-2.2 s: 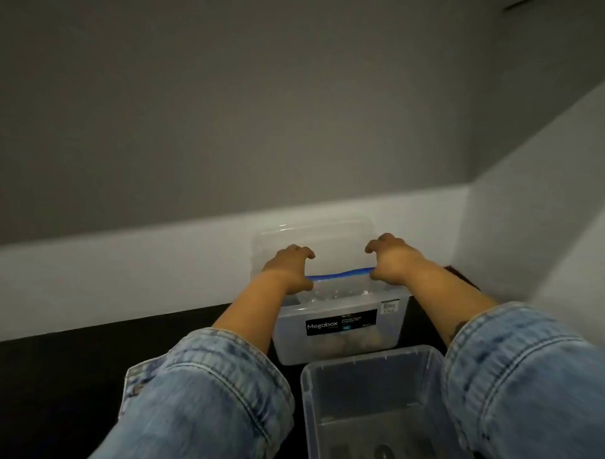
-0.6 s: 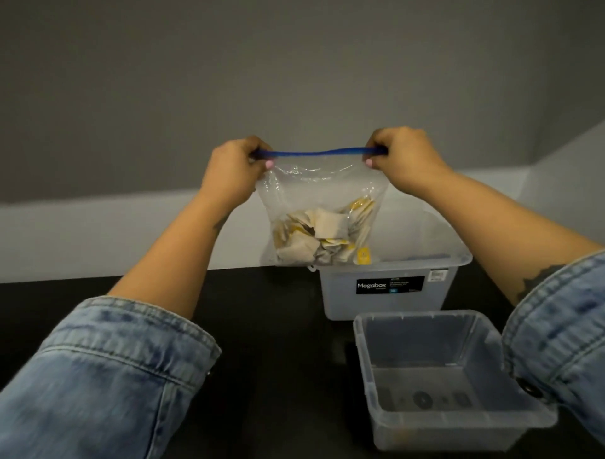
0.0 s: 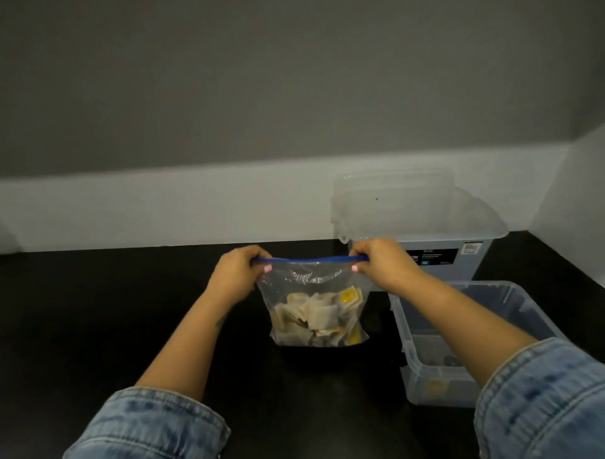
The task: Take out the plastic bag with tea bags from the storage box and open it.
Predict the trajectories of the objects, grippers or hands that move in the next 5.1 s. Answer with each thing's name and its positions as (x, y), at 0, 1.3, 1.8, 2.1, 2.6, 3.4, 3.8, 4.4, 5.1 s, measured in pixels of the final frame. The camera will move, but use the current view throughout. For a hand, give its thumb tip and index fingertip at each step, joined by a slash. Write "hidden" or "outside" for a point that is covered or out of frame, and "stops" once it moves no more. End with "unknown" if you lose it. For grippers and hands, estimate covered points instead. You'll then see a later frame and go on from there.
clear zip bag of tea bags with blue seal: (315, 303) (329, 311) (322, 310) (325, 310) (317, 307) (313, 319) (312, 311) (307, 302) (311, 311)
left hand: (271, 265)/(273, 261) (335, 267)/(331, 265) (258, 277)/(256, 273) (273, 266)/(271, 263) (323, 277)/(331, 270) (325, 259)/(327, 272) (304, 250)/(318, 259) (291, 269)/(302, 268) (299, 281)/(302, 278)
right hand: (350, 264)/(348, 262) (367, 272)/(371, 273) (359, 270)/(364, 269) (357, 271)/(360, 269) (357, 268)/(359, 266) (344, 266)/(338, 273) (342, 272)/(331, 272) (342, 272)/(334, 268) (323, 249)/(321, 258)

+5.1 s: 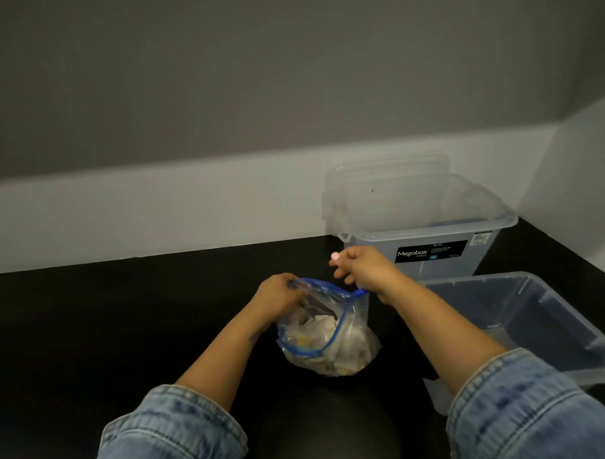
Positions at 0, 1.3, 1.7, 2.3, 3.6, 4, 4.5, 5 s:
clear zip bag of tea bags with blue seal: (327, 329) (324, 347) (319, 347) (321, 348) (315, 330) (323, 335) (319, 339) (315, 333)
left hand: (305, 292)/(308, 289) (307, 283)/(317, 285) (301, 284)/(311, 285) (300, 305)/(298, 286) (281, 302)/(294, 294) (297, 275)/(297, 275) (307, 281)/(307, 287) (296, 291)/(310, 288)
right hand: (332, 255)/(329, 265) (345, 294)/(340, 289) (347, 292)/(342, 287) (335, 288)/(338, 290) (342, 287)/(338, 286) (323, 280)/(320, 282) (336, 294)/(339, 281) (337, 291)/(335, 302)

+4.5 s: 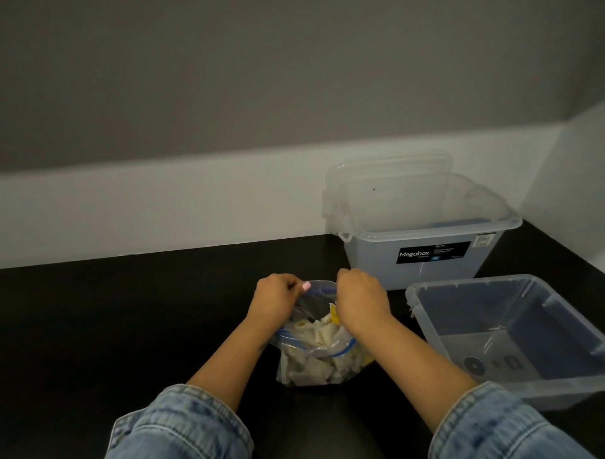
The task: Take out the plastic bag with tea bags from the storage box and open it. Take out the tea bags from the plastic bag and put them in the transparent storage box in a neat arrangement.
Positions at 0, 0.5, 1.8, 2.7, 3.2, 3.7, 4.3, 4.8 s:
left hand: (308, 282)/(307, 288) (297, 291)/(310, 289) (295, 284)/(301, 293) (321, 309)/(305, 293) (292, 307)/(300, 294) (315, 358)/(299, 294) (316, 319)/(312, 312) (310, 303)/(307, 300)
right hand: (338, 295)/(340, 282) (338, 293)/(336, 303) (308, 305)/(335, 290) (339, 301)/(337, 309) (357, 295)/(348, 299) (333, 341)/(335, 307) (330, 322)/(329, 304) (330, 318)/(331, 306)

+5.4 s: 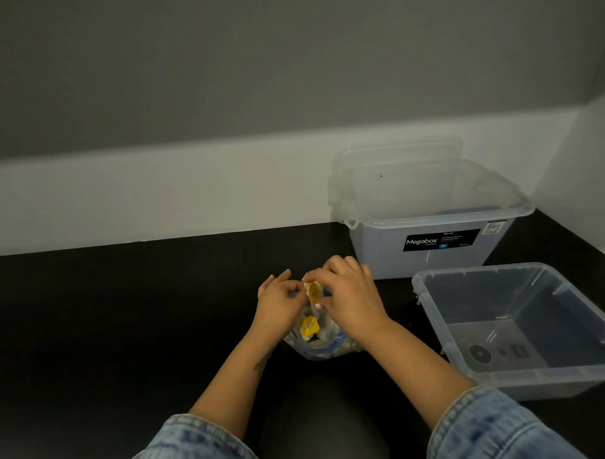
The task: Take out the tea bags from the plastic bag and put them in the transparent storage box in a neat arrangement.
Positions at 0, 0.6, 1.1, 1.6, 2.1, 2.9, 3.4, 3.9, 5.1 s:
tea bag with yellow tag: (316, 294) (319, 287) (343, 263) (457, 276) (437, 317) (423, 312) (436, 309) stops
tea bag with yellow tag: (311, 292) (316, 279) (303, 254) (402, 243) (432, 264) (445, 270) (457, 266) (454, 316) (437, 316)
left hand: (309, 284)/(315, 291) (311, 279)/(320, 279) (297, 250)/(301, 242) (390, 240)/(396, 230) (416, 261)/(427, 253) (429, 267)/(440, 259) (445, 262)/(453, 262) (427, 288)/(422, 259) (416, 280)/(431, 259)
right hand: (312, 298)/(301, 274) (318, 280)/(323, 281) (345, 254)/(347, 251) (456, 261)/(452, 258) (448, 299)/(437, 299) (471, 335)/(453, 322) (455, 262)/(451, 244) (449, 302)/(445, 301) (442, 301)/(443, 289)

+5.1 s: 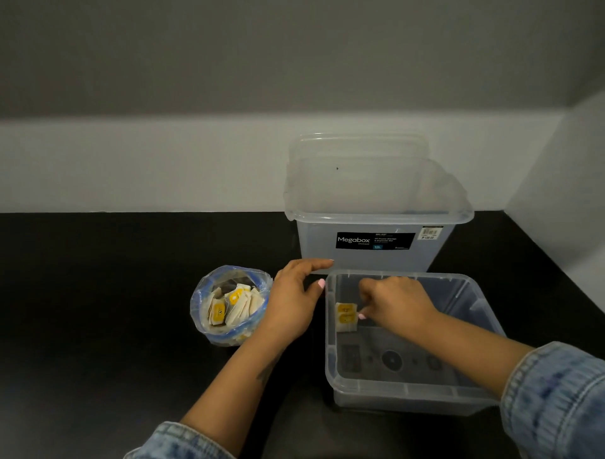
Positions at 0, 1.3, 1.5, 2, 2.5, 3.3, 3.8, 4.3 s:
clear zip bag of tea bags with blue seal: (231, 306) (216, 316) (230, 310) stops
tea bag with yellow tag: hidden hidden (219, 290) (232, 251) (286, 254) (348, 327) stops
tea bag with yellow tag: hidden hidden (218, 292) (225, 258) (262, 254) (296, 263) (306, 263) (356, 281)
left hand: (321, 279)/(334, 259) (189, 286)/(201, 267) (188, 275)/(200, 257) (229, 264)/(237, 252) (257, 260)/(268, 253) (290, 266)/(296, 260) (300, 265)/(302, 257) (329, 282)/(329, 263)
right hand: (354, 303)/(361, 291) (217, 298)/(211, 298) (220, 288)/(220, 285) (236, 263)/(240, 251) (297, 245)/(301, 242) (358, 313)/(352, 312) (349, 308)/(350, 290) (361, 272)/(362, 270)

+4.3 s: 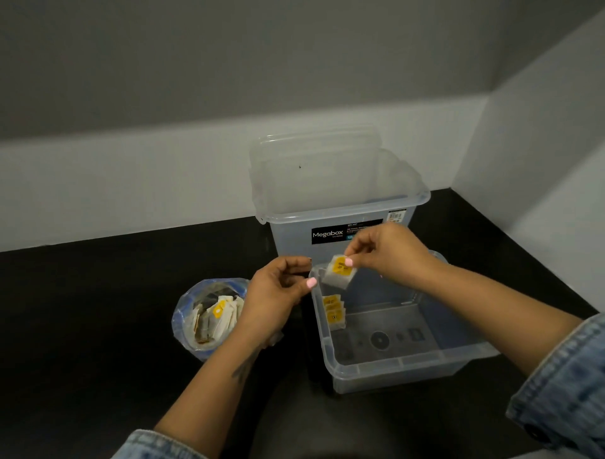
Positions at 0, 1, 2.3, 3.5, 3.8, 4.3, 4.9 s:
tea bag with yellow tag: (339, 272) (338, 326) hidden (336, 321) stops
tea bag with yellow tag: hidden hidden (221, 304) (289, 268) (290, 273) (298, 274) (302, 274)
left hand: (314, 278)/(312, 259) (260, 272)/(263, 252) (213, 301)/(211, 279) (291, 263)/(289, 239) (293, 266)/(290, 242) (302, 268)/(300, 244) (307, 267)/(304, 244)
right hand: (343, 263)/(343, 260) (336, 312)/(335, 304) (243, 282)/(241, 281) (350, 317)/(347, 319) (341, 320)/(344, 320) (348, 350)/(355, 345) (354, 344)/(351, 336)

